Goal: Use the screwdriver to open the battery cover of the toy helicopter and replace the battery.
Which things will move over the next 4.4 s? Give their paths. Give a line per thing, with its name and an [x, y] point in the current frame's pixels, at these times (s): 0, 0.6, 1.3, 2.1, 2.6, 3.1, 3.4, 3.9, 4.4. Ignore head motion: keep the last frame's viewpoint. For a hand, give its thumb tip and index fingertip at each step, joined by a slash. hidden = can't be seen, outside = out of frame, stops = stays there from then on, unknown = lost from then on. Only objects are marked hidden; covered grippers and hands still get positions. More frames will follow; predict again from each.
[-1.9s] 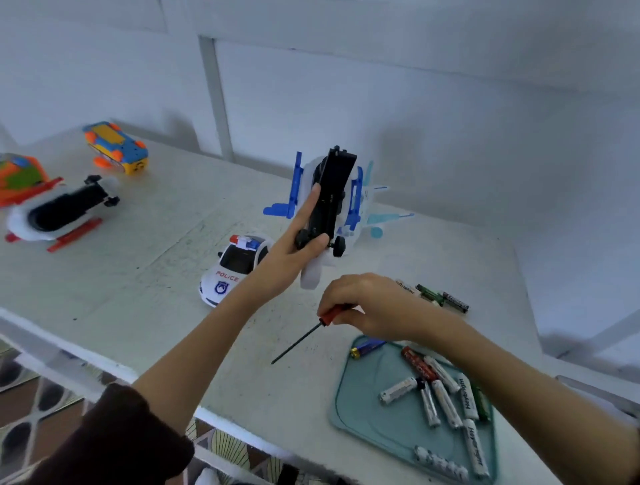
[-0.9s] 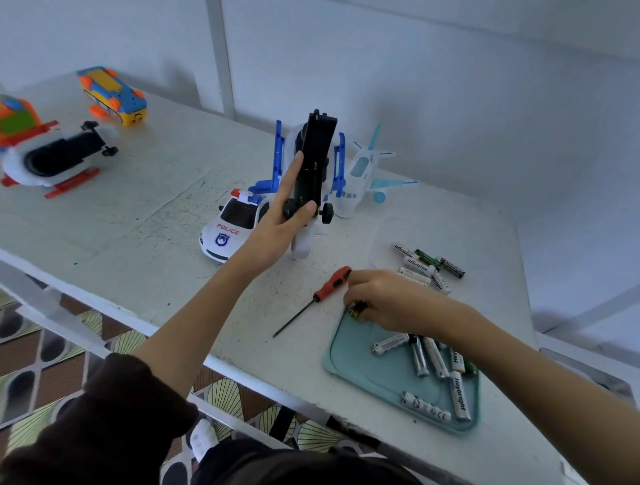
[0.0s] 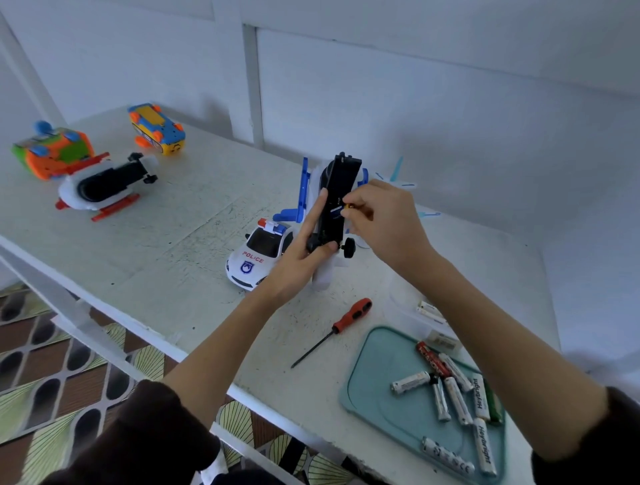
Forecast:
white and blue toy helicopter: [330, 207] [330, 204] [335, 205] [339, 204] [342, 208] [342, 212] [338, 214] [334, 211] [334, 210]
blue battery: [342, 208] [337, 213] [337, 223] [338, 227] [339, 230] [338, 225] [334, 227] [332, 228] hidden
white battery: [411, 382] [411, 382] [411, 382] [411, 382] [411, 382] [402, 385] [389, 355] [347, 219] [341, 223]
right hand: [348, 204]/[344, 202] [338, 214]/[344, 220] [334, 221]/[334, 221] [340, 221]/[336, 222] [347, 232]/[339, 218] [402, 392]/[387, 370] [391, 363]/[383, 355] [363, 220]/[348, 216] [344, 235]/[333, 229]

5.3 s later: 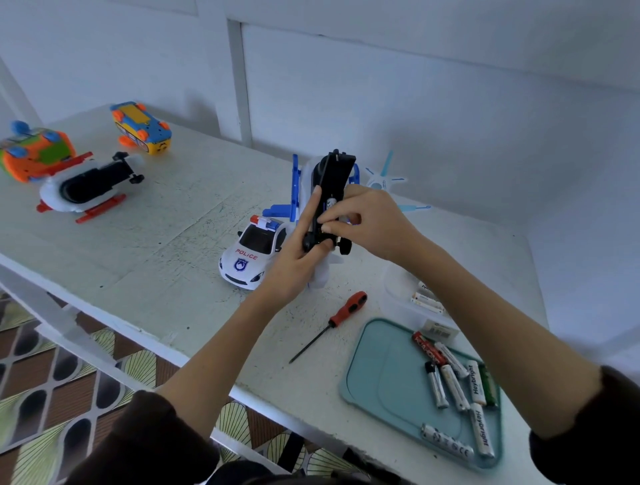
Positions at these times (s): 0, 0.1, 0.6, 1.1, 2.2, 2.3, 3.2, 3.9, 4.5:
white battery: [330, 209] [328, 212] [330, 214] [330, 215] [325, 220] [324, 221] hidden [331, 217] hidden
red battery: [429, 349] [429, 349] [429, 349] [429, 344] [318, 207] [318, 208] [319, 212] [322, 216] hidden
right hand: [321, 219]/[314, 216] [334, 221]/[327, 217] [426, 330]/[397, 318] [426, 344]/[409, 325] [317, 200]/[323, 194] [320, 195]/[322, 190] [317, 216]/[321, 214] [358, 156]/[345, 159] [340, 233]/[338, 228]

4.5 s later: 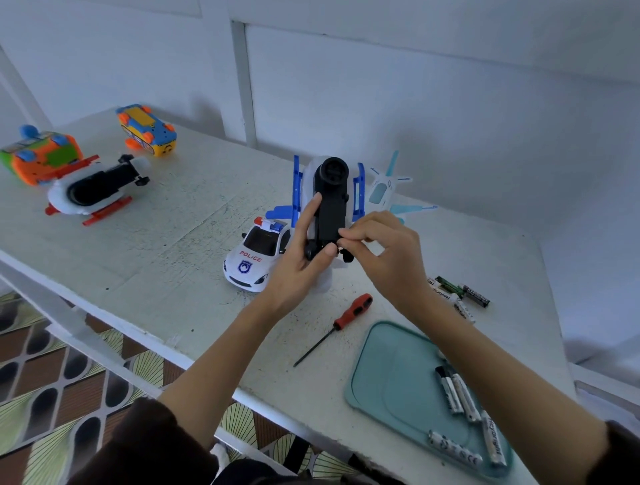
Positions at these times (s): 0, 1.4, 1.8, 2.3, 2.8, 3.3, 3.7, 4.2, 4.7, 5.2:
red-handled screwdriver: [336, 326] [336, 326] [356, 314] [376, 241] [389, 233] [374, 220] [353, 212] [356, 209] [355, 207] [367, 218]
left hand: [334, 242]/[322, 198] [344, 246]/[299, 190] [337, 245]/[301, 190] [344, 246]/[308, 188] [351, 243]/[315, 186] [351, 245]/[321, 187] [344, 244]/[314, 189] [353, 241]/[320, 184] stops
right hand: [344, 235]/[342, 231] [356, 331]/[339, 312] [356, 323]/[362, 307] [379, 252]/[376, 234] [385, 238]/[389, 226] [380, 216]/[372, 220] [349, 182]/[354, 178] [362, 197]/[358, 188] [362, 180]/[355, 170] [363, 192]/[378, 195]

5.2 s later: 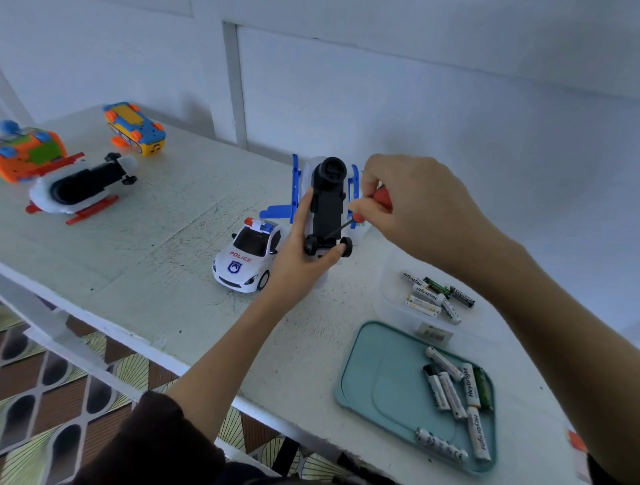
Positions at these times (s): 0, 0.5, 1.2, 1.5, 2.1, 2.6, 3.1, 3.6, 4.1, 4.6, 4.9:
white and blue toy helicopter: [327, 208] [321, 207] [317, 208] [319, 207] [324, 209] [324, 209] [338, 121] [283, 87] [268, 126] [263, 140] [265, 145]
red-handled screwdriver: [357, 218] [356, 218] [367, 236] [388, 250] [320, 346] [329, 331] stops
left hand: [344, 245]/[314, 188] [335, 245]/[308, 191] [334, 245]/[304, 189] [332, 249]/[304, 191] [336, 251]/[307, 193] [339, 248]/[310, 189] [347, 176]/[326, 108] [296, 145]/[278, 83] [273, 169]/[261, 129] [266, 164]/[257, 135] [263, 163]/[264, 143]
right hand: [354, 193]/[368, 196] [355, 188]/[376, 202] [356, 227]/[375, 225] [394, 251]/[388, 250] [350, 343]/[325, 341] [353, 255]/[349, 253] [348, 120]/[359, 65] [295, 101]/[320, 49] [277, 147]/[294, 108] [281, 173]/[285, 132] [264, 156]/[283, 140]

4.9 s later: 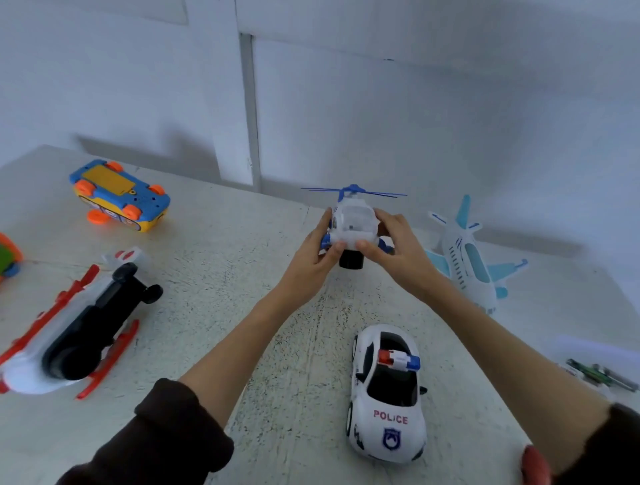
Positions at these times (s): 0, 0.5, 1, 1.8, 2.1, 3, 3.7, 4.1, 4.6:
white and blue toy helicopter: [354, 225] [343, 237] [342, 238] stops
white and red toy helicopter: [80, 330] [80, 330] [80, 330] [80, 330] [99, 319] [85, 267] [251, 198] [437, 245] [521, 315]
left hand: [342, 241]/[328, 207] [337, 263]/[322, 220] [338, 260]/[322, 221] [162, 269]/[134, 221] [79, 344]/[30, 293] [33, 333]/outside [263, 287]/[182, 180] [522, 342]/[458, 215] [578, 398]/[551, 319]
right hand: [353, 239]/[363, 206] [340, 259]/[355, 218] [338, 259]/[354, 221] [188, 293]/[170, 250] [125, 335]/[55, 287] [70, 310]/[74, 245] [233, 217]/[263, 186] [469, 259]/[467, 237] [629, 348]/[607, 340]

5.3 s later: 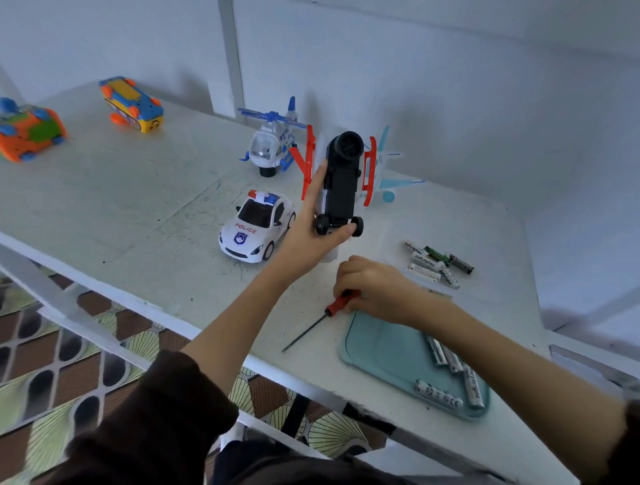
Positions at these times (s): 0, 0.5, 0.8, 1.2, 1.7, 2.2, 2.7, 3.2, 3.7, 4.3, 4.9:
red-handled screwdriver: [329, 312] [379, 226] [405, 219] [391, 220] [383, 219] [387, 208] [381, 211] [375, 212] [382, 209] [372, 212] [376, 208]
right hand: [344, 303]/[332, 292] [388, 248]/[394, 227] [403, 221]/[416, 219] [392, 220]/[401, 221] [389, 216]/[392, 211] [380, 170]/[407, 184] [375, 185]/[412, 203] [382, 217]/[377, 212] [388, 208]/[387, 202] [363, 196]/[381, 207] [359, 205]/[379, 206]

